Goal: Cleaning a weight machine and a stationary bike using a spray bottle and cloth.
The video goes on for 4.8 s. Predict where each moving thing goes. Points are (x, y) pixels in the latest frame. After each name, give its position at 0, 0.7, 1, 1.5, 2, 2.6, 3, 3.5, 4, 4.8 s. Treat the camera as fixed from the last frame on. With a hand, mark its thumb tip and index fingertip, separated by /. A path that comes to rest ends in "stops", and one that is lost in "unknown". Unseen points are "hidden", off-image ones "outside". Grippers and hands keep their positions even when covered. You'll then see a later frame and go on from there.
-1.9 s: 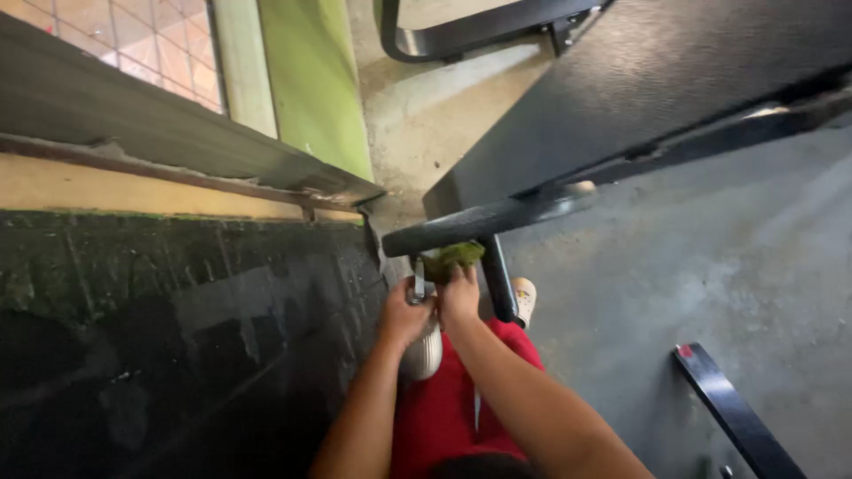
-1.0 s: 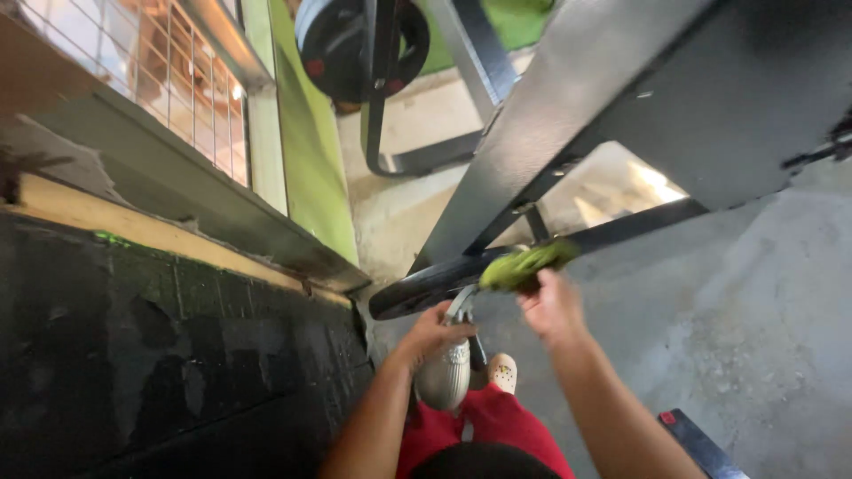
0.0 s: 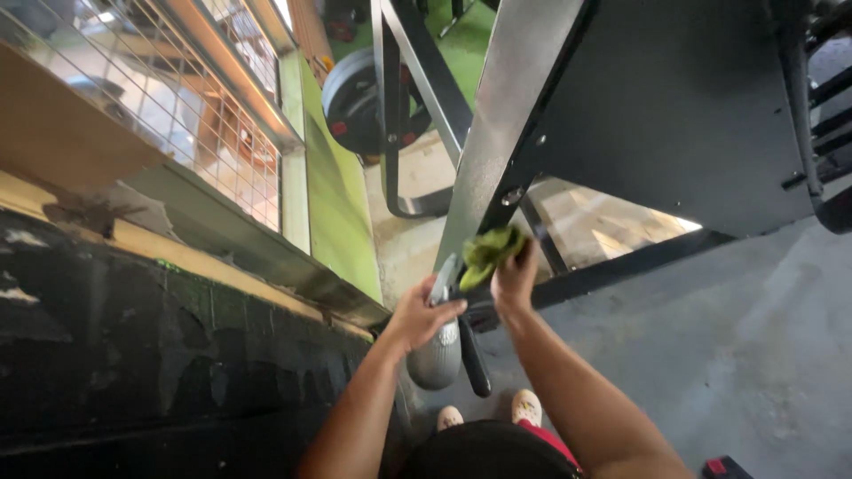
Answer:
silver spray bottle: (438, 335) (404, 306) (405, 296) (438, 290) (546, 328) (661, 416) (584, 347) (472, 304) (383, 312) (364, 312)
green cloth: (490, 254) (459, 198) (477, 177) (601, 132) outside outside (820, 389) outside (583, 231) (348, 244)
left hand: (464, 306)/(460, 283) (427, 279)/(422, 251) (426, 266)/(419, 237) (468, 271)/(473, 229) (598, 342)/(635, 309) (705, 458)/(756, 452) (627, 378)/(667, 369) (500, 326)/(536, 316) (399, 331)/(436, 322) (391, 321)/(417, 319)
right hand: (505, 245)/(513, 235) (463, 211)/(479, 174) (482, 173)/(491, 153) (548, 113)/(630, 82) (778, 282)/outside outside outside/(843, 374) outside (558, 262)/(635, 251) (317, 261)/(374, 253)

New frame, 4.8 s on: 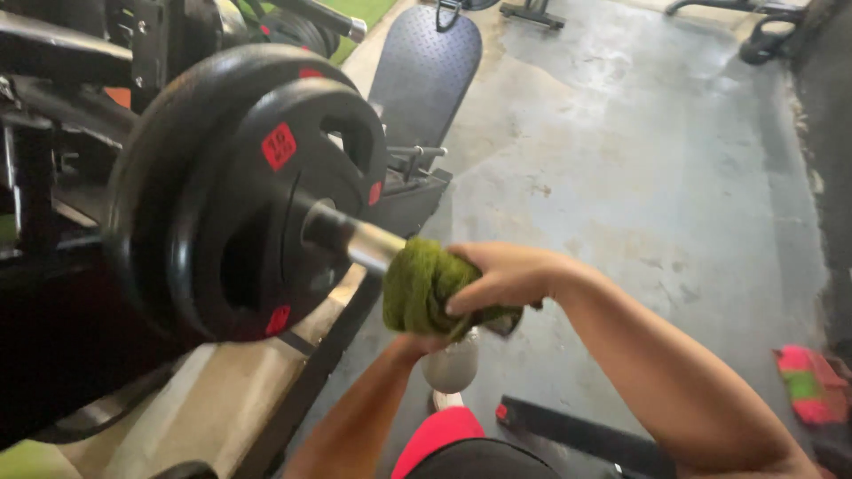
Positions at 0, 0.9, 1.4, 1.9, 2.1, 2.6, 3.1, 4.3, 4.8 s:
silver spray bottle: (453, 362) (328, 320) (369, 337) (450, 302) (455, 261) (500, 187) (556, 116) outside outside
green cloth: (429, 287) (154, 396) (249, 446) (480, 263) (523, 165) (538, 154) (594, 104) outside outside
left hand: (477, 317)/(475, 294) (327, 353)/(318, 328) (386, 331)/(368, 309) (468, 271)/(458, 248) (477, 231)/(461, 215) (523, 189)/(527, 155) (572, 121)/(577, 90) outside outside
right hand: (455, 310)/(438, 273) (147, 372)/(141, 406) (257, 435)/(245, 434) (514, 243)/(480, 229) (548, 189)/(524, 166) (546, 155)/(550, 147) (603, 111)/(601, 101) outside outside

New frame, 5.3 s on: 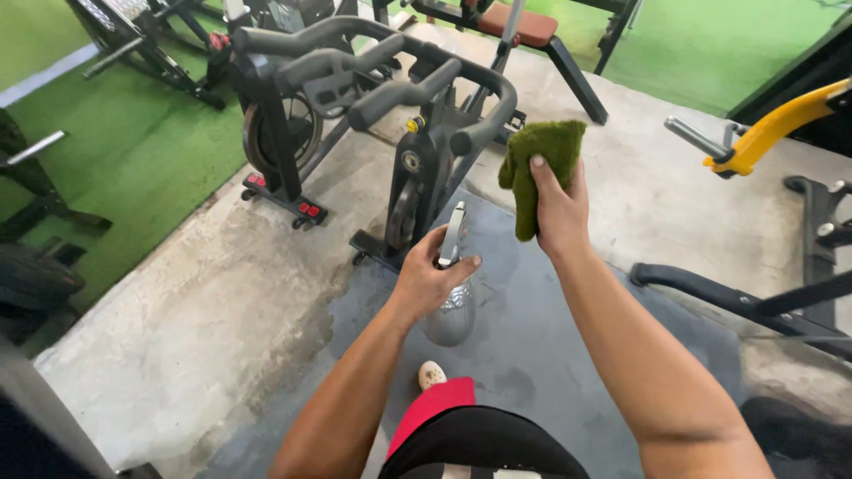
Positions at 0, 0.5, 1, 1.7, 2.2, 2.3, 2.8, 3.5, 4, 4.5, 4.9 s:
silver spray bottle: (451, 287) (440, 248) (457, 235) (467, 219) (469, 224) (466, 228) (478, 234) (479, 244) (470, 247) (464, 263) (468, 267)
green cloth: (539, 166) (454, 151) (458, 152) (464, 154) (468, 159) (468, 156) (445, 149) (450, 115) (468, 99) (433, 162) (427, 190)
left hand: (478, 261)/(465, 232) (461, 217)/(448, 198) (468, 203)/(449, 182) (479, 185)/(457, 171) (484, 190)/(458, 173) (481, 193)/(451, 178) (484, 203)/(453, 193) (481, 213)/(454, 201) (474, 214)/(444, 203) (470, 229)/(441, 212) (477, 237)/(449, 218)
right hand: (540, 158)/(544, 146) (456, 177)/(447, 137) (464, 177)/(453, 133) (464, 173)/(456, 140) (482, 177)/(463, 142) (491, 166)/(468, 141) (462, 167)/(437, 136) (450, 139)/(448, 119) (486, 81)/(477, 75) (439, 167)/(432, 148) (466, 208)/(447, 197)

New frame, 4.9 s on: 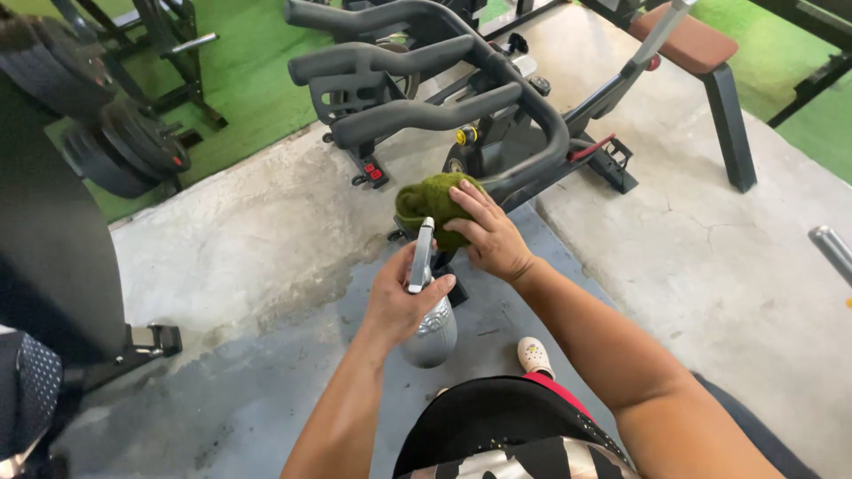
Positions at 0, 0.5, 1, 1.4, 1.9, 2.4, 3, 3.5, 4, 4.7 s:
silver spray bottle: (427, 309) (492, 278) (520, 275) (519, 285) (483, 290) (367, 307) (279, 211) (241, 101) (205, 11) outside
green cloth: (434, 206) (472, 208) (545, 96) (505, 149) (456, 188) (416, 199) (328, 15) outside outside outside
left hand: (450, 282)/(435, 247) (510, 253)/(478, 218) (533, 249)/(492, 223) (529, 258)/(486, 235) (493, 263)/(457, 234) (380, 278)/(355, 246) (290, 172)/(280, 154) (233, 56)/(235, 56) outside outside
right hand: (472, 239)/(450, 222) (517, 214)/(503, 198) (574, 80)/(566, 58) (507, 149)/(508, 142) (458, 189)/(458, 180) (414, 155)/(407, 160) outside outside outside outside

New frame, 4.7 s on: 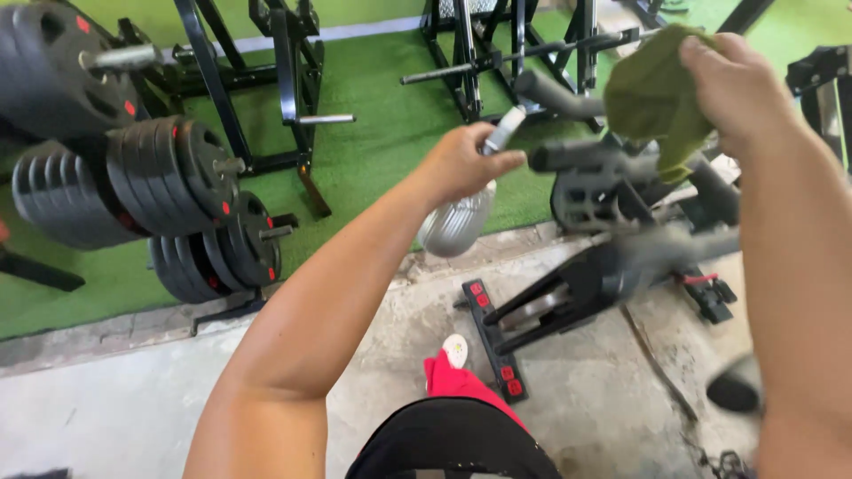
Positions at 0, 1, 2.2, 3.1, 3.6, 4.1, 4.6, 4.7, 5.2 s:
silver spray bottle: (466, 200) (424, 133) (429, 79) (479, 93) (501, 84) (528, 98) (578, 104) (580, 112) (613, 136)
green cloth: (658, 98) (542, 124) (532, 100) (589, 133) (527, 112) (616, 122) (661, 196) (684, 207) (679, 195)
left hand: (523, 160)/(502, 151) (479, 125)/(467, 121) (471, 70)/(480, 69) (521, 84)/(525, 84) (541, 77)/(548, 80) (569, 94)/(577, 96) (626, 107)/(621, 109) (627, 120)/(626, 119) (620, 152)/(625, 156)
right hand: (692, 42)/(681, 45) (544, 105)/(537, 107) (554, 76)/(546, 74) (594, 122)/(594, 116) (563, 112)/(542, 102) (598, 154)/(604, 120) (694, 221)/(661, 201) (714, 219)/(686, 204) (681, 206)/(691, 184)

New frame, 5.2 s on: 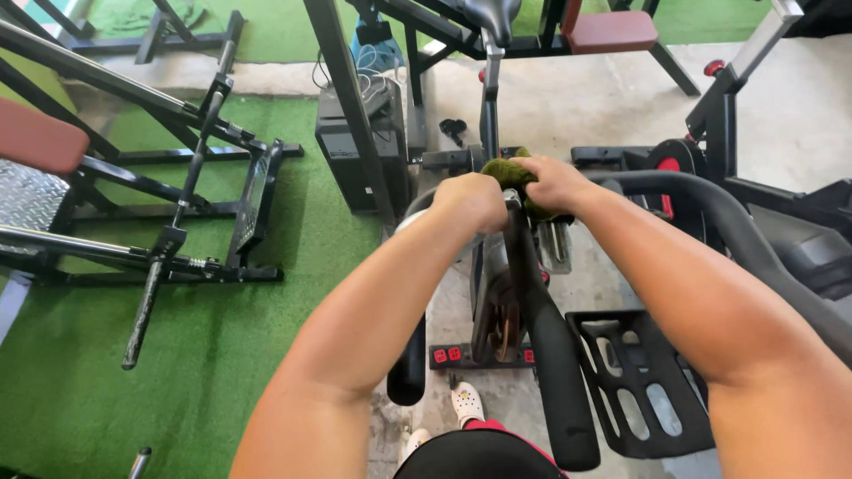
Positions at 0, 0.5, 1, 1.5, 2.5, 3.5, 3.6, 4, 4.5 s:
silver spray bottle: (459, 216) (393, 254) (371, 274) (377, 267) (369, 293) (336, 312) (343, 316) (468, 395) (483, 341)
green cloth: (516, 180) (512, 233) (497, 227) (470, 214) (454, 137) (407, 309) (450, 282) (566, 154) (498, 176)
left hand: (490, 224)/(484, 216) (452, 231)/(423, 226) (423, 248)/(407, 237) (423, 230)/(400, 224) (417, 260)/(396, 248) (377, 268)/(370, 249) (391, 269)/(397, 258) (537, 368)/(542, 298) (510, 320)/(487, 276)
right hand: (532, 187)/(509, 163) (526, 206)/(490, 215) (484, 199)/(479, 197) (462, 209)/(462, 214) (484, 126)/(463, 118) (435, 281)/(419, 299) (468, 254)/(445, 262) (589, 140)/(572, 117) (485, 200)/(480, 169)

